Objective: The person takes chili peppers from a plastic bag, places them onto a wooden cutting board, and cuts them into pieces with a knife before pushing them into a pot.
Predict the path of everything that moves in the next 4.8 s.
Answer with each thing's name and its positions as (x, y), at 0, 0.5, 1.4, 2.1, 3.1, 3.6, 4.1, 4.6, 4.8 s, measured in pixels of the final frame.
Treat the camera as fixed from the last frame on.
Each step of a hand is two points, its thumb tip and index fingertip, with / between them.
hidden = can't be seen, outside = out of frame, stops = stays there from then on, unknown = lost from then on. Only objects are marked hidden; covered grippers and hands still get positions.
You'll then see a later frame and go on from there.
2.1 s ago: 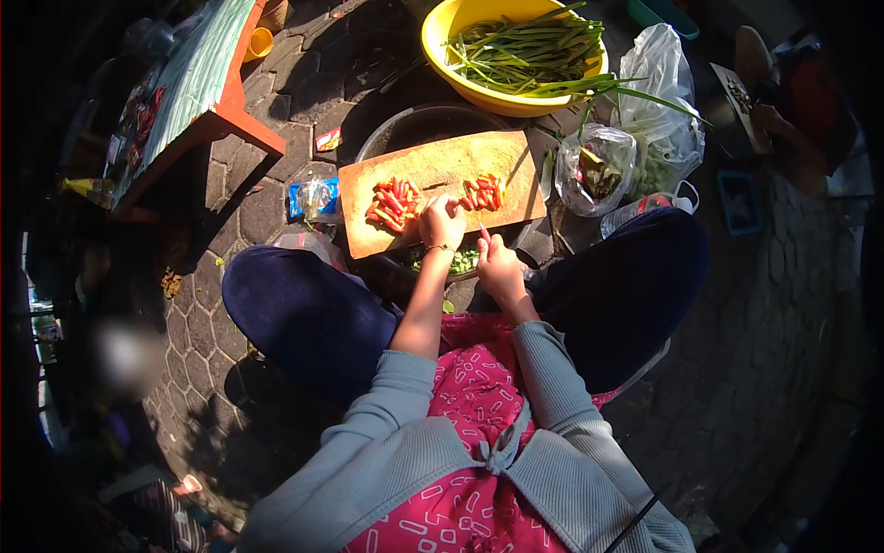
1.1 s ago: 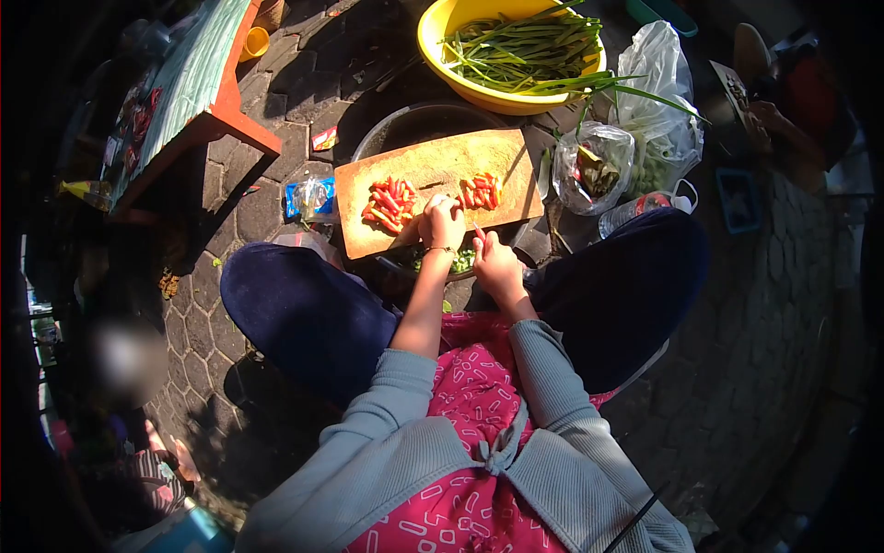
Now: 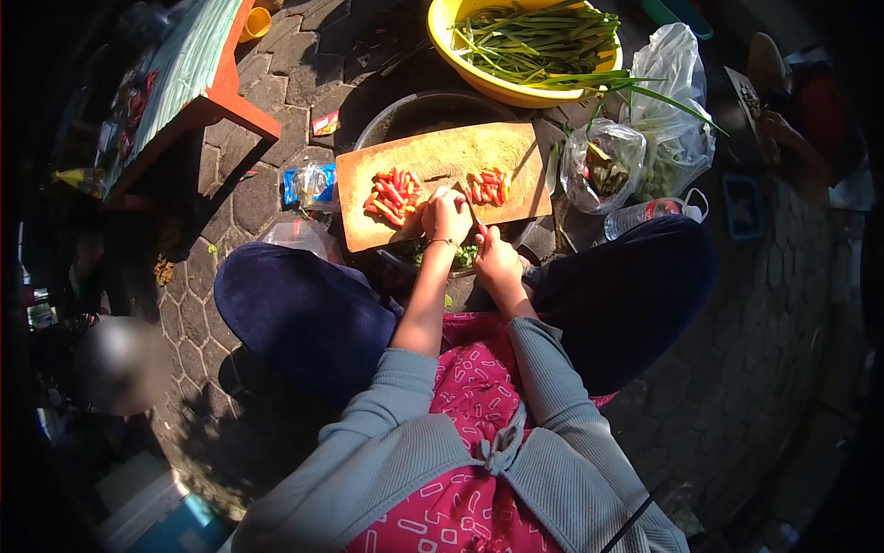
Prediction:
small kitchen knife: (475, 217) (486, 243) (478, 222) (484, 221) (483, 218) (483, 217) (479, 222) stops
red chili pepper: hidden hidden hidden (434, 196) (468, 199) stops
left hand: (463, 203)/(462, 203) (459, 197)/(458, 197) (419, 194)/(412, 196) (437, 194)/(436, 194) (465, 205)/(463, 202) stops
right hand: (481, 237)/(491, 241) (489, 259)/(497, 264) (481, 241)/(489, 246) (487, 239)/(493, 245) (482, 237)/(491, 241) (482, 235)/(492, 241) (479, 238)/(486, 243) (486, 246)/(496, 250) (483, 243)/(493, 247)

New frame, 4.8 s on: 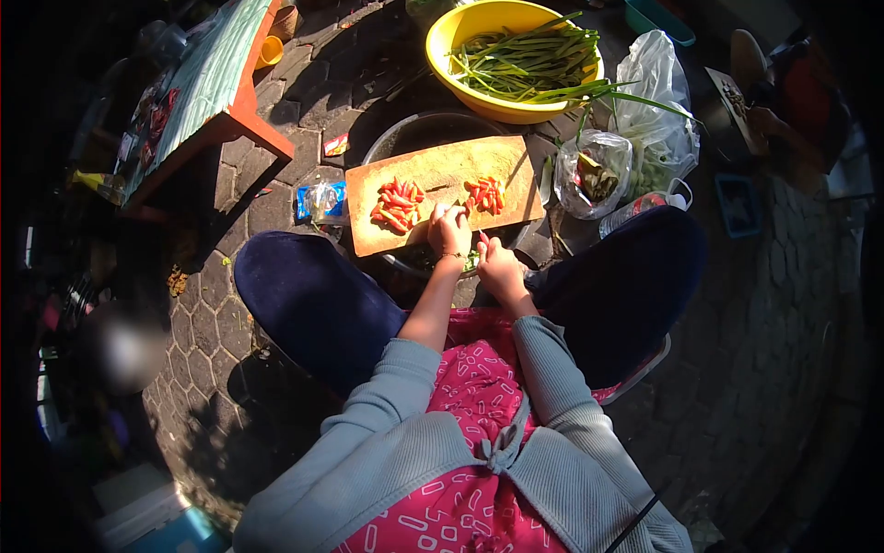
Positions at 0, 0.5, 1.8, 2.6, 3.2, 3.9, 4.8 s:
red chili pepper: hidden hidden (401, 201) (464, 209) stops
left hand: (462, 215)/(462, 212) (463, 215)/(463, 214) (401, 197)/(403, 198) (461, 215)/(460, 212) (463, 214)/(461, 214) (459, 217)/(459, 213) (455, 220)/(455, 217)

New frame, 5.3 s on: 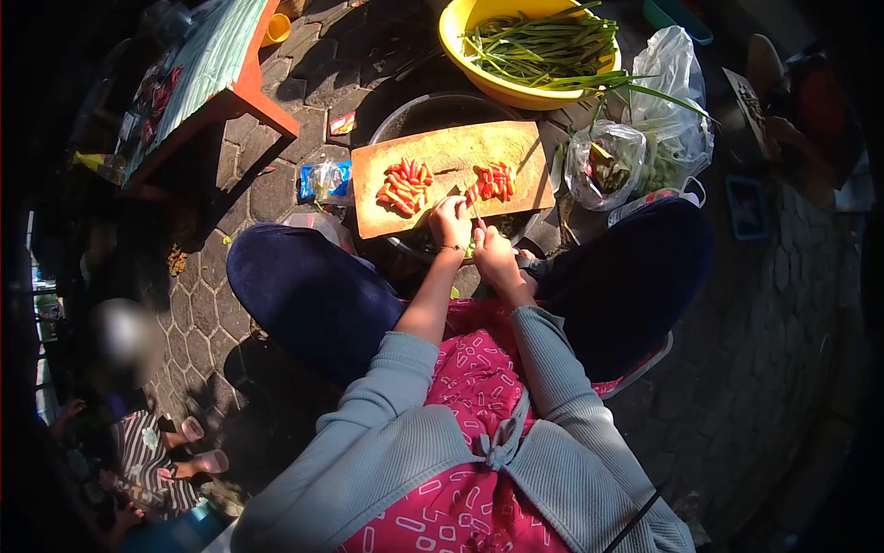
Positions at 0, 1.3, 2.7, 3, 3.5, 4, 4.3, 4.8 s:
red chili pepper: hidden (406, 191) (470, 196) (471, 198) hidden hidden hidden hidden
left hand: (463, 205)/(463, 202) (409, 188)/(410, 184) (469, 198)/(469, 198) (470, 198)/(469, 198) (431, 191)/(432, 189) (425, 200)/(418, 204) (424, 197)/(419, 191) (425, 196)/(426, 195)

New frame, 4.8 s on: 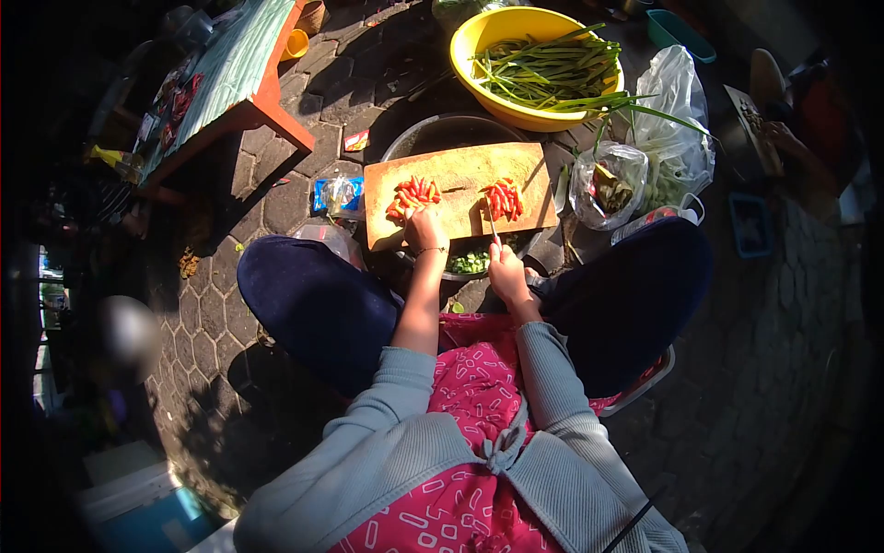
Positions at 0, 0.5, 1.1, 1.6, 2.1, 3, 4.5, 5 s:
small kitchen knife: (493, 227) (485, 233) (484, 229) (496, 244) (485, 234) (487, 233) (481, 232) (486, 251)
left hand: (433, 212)/(434, 212) (474, 217)/(472, 215) (478, 219)/(477, 219) (458, 217)/(457, 216) (424, 216)/(424, 214) (472, 219)/(470, 219) stops
right hand: (491, 247)/(495, 257) (488, 248)/(495, 256) (483, 246)/(488, 252) (494, 263)/(502, 268) (486, 251)/(494, 260) (489, 248)/(496, 253) (482, 248)/(487, 257) (485, 266)/(488, 271)

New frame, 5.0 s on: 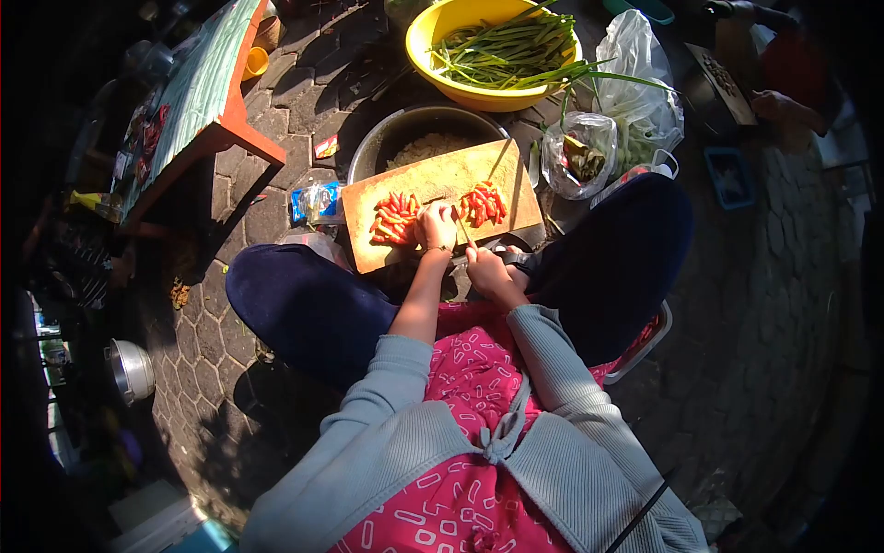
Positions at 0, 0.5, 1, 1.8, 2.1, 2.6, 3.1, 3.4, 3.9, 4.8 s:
small kitchen knife: (467, 235) (456, 211) (463, 209) (454, 211) (456, 208) (457, 206) (453, 208) (458, 221) (456, 212) (460, 222)
left hand: (447, 208)/(446, 208) (449, 223)/(441, 222) (442, 219)/(436, 217) (384, 210)/(385, 206) (403, 205)/(396, 203) (439, 201)/(439, 196) stops
right hand: (467, 251)/(471, 255) (460, 228)/(469, 235) (465, 226)/(474, 234) (457, 227)/(467, 234) (460, 225)/(469, 233) (462, 223)/(471, 227) (457, 223)/(465, 229) (461, 236)/(470, 240) (460, 227)/(469, 232) (464, 239)/(472, 243)

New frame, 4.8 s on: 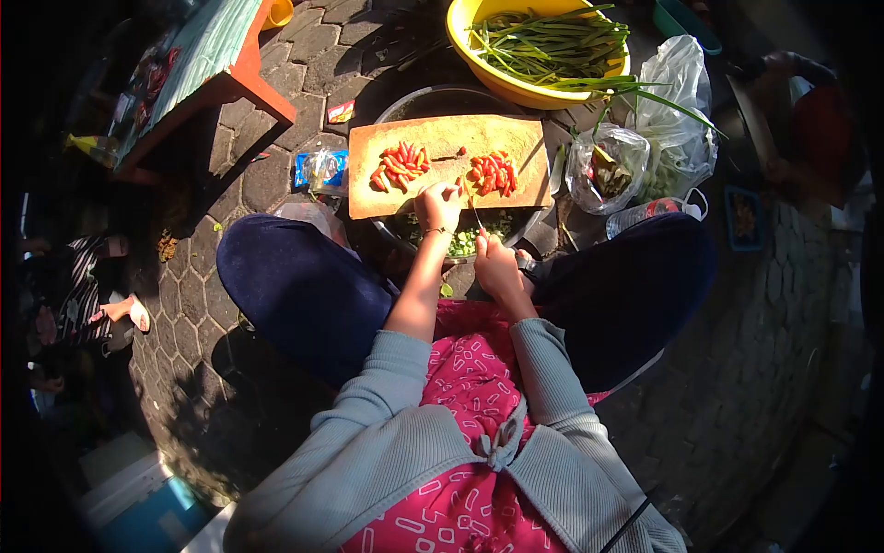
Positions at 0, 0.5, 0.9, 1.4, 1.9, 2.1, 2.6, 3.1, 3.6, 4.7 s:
small kitchen knife: (477, 218) (467, 203) (465, 206) (465, 213) (469, 213) (479, 203) (476, 208) (466, 211) (476, 224) (487, 204)
red chili pepper: hidden hidden hidden hidden (405, 194) (420, 192) (458, 188) (456, 188) (458, 187) hidden
left hand: (458, 190)/(456, 192) (455, 194)/(455, 191) (455, 193)/(454, 193) (438, 191)/(438, 187) (412, 188)/(410, 191) (448, 187)/(447, 190) (456, 195)/(455, 194) (453, 196)/(453, 194) (450, 194)/(450, 195) (456, 177)/(450, 172)
right hand: (478, 237)/(485, 242) (469, 221)/(474, 230) (467, 224)/(471, 232) (470, 234)/(476, 243) (474, 230)/(479, 237) (482, 223)/(487, 231) (474, 223)/(485, 228) (467, 223)/(477, 231) (479, 241)/(485, 245) (487, 224)/(491, 232)

